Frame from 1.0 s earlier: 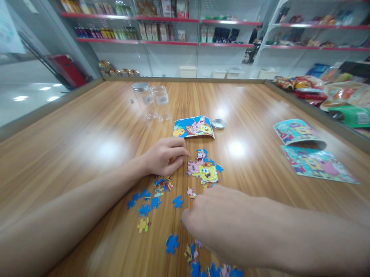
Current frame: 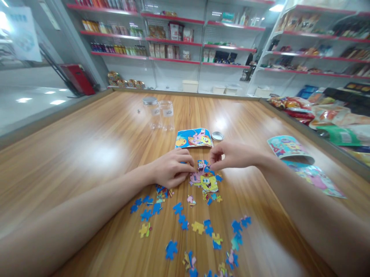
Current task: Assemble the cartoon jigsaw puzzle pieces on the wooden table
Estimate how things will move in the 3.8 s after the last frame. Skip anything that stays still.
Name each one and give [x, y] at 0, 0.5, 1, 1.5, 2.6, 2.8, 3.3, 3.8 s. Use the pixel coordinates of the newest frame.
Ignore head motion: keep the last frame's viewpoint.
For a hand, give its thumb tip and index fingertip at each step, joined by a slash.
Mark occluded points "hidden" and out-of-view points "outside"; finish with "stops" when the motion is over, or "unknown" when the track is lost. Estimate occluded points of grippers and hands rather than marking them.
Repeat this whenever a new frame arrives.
blue multicolored puzzle piece: hidden hidden hidden hidden [185, 165] [184, 165] [188, 167] [177, 184]
left hand: [187, 174]/[197, 175] [196, 177]/[195, 166] [197, 178]/[194, 165] [198, 180]/[195, 166] [184, 165]/[181, 164] [182, 164]/[180, 163] [187, 166]/[181, 167] [184, 178]/[174, 179]
right hand: [212, 170]/[214, 168] [199, 165]/[199, 165] [199, 166]/[197, 166] [199, 166]/[198, 166] [237, 181]/[243, 185] [241, 192]/[251, 195] [223, 173]/[236, 182] [218, 231]/[232, 224]

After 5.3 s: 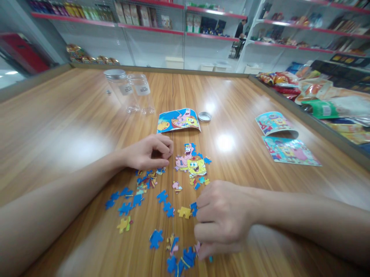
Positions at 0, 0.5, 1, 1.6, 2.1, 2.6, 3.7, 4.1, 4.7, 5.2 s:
pink patterned puzzle piece: hidden hidden [188, 221] [188, 221] [190, 223] [195, 225] [198, 230] [196, 229] [195, 231] [195, 213]
right hand: [196, 260]/[213, 235] [188, 235]/[201, 223] [201, 210]/[195, 213] [204, 222]/[200, 225] [202, 231]/[201, 225] [203, 237]/[197, 224] [208, 236]/[201, 228] [207, 236]/[195, 230] [207, 237]/[198, 228] [204, 212]/[192, 217]

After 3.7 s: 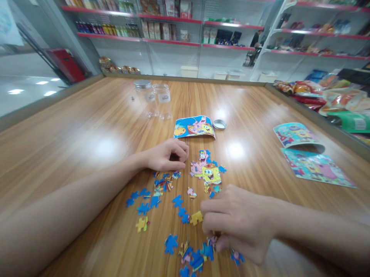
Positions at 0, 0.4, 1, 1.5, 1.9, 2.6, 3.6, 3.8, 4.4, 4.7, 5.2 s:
pink patterned puzzle piece: [212, 241] [210, 240] [209, 241] [211, 222] [206, 172] [189, 170] [180, 174] [181, 175] [186, 170] [187, 172] [187, 174]
left hand: [187, 168]/[175, 168] [187, 168]/[175, 168] [187, 168]/[175, 168] [187, 168]/[177, 168] [207, 180]/[203, 178] [190, 172]/[185, 173] [178, 171]/[179, 171] [180, 176]/[181, 175] [185, 173]/[184, 170] [183, 177]/[184, 170] [184, 182]/[181, 174]
right hand: [222, 249]/[216, 240] [222, 250]/[209, 241] [221, 250]/[212, 239] [221, 222]/[209, 226] [210, 175]/[211, 174] [208, 176]/[204, 171] [208, 177]/[206, 173] stops

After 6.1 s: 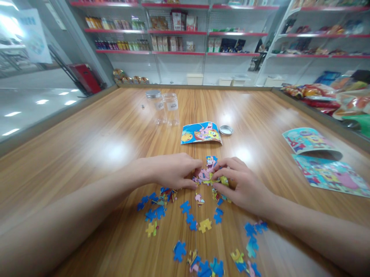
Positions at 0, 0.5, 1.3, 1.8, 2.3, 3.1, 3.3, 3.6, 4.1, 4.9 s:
pink patterned puzzle piece: [195, 179] [192, 176] [195, 175] [195, 176] [194, 178] [192, 186] [193, 189] [193, 189] [195, 191] [203, 190]
left hand: [197, 188]/[194, 179] [192, 181]/[190, 174] [191, 174]/[190, 172] [190, 175]/[187, 173] [189, 179]/[182, 180] [190, 186]/[191, 185] [190, 186]/[186, 185] [188, 190]/[188, 185] [192, 189]/[195, 188] [198, 194]/[196, 193]
right hand: [217, 183]/[214, 182] [217, 183]/[214, 181] [217, 183]/[214, 181] [217, 183]/[214, 181] [217, 183]/[214, 181] [216, 183]/[213, 181] [217, 183]/[213, 181] [217, 183]/[213, 182] [217, 183]/[213, 181] [214, 195]/[211, 181]

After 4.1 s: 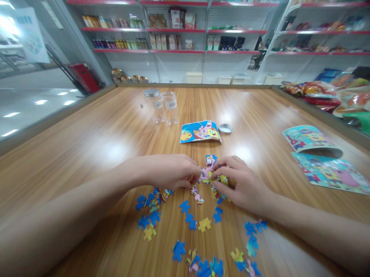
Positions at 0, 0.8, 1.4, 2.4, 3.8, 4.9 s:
pink patterned puzzle piece: [194, 190] [202, 189] [203, 188] [205, 191] [202, 184] [202, 180]
pale pink puzzle piece: [199, 199] [199, 199] [201, 215] stops
left hand: [191, 188]/[194, 188] [198, 193]/[196, 192] [198, 195]/[198, 190] [201, 195]/[201, 190] [202, 195]/[211, 188] [204, 192]/[210, 184]
right hand: [217, 181]/[212, 180] [214, 194]/[210, 180] [219, 216]/[206, 209] [220, 180]/[214, 174] stops

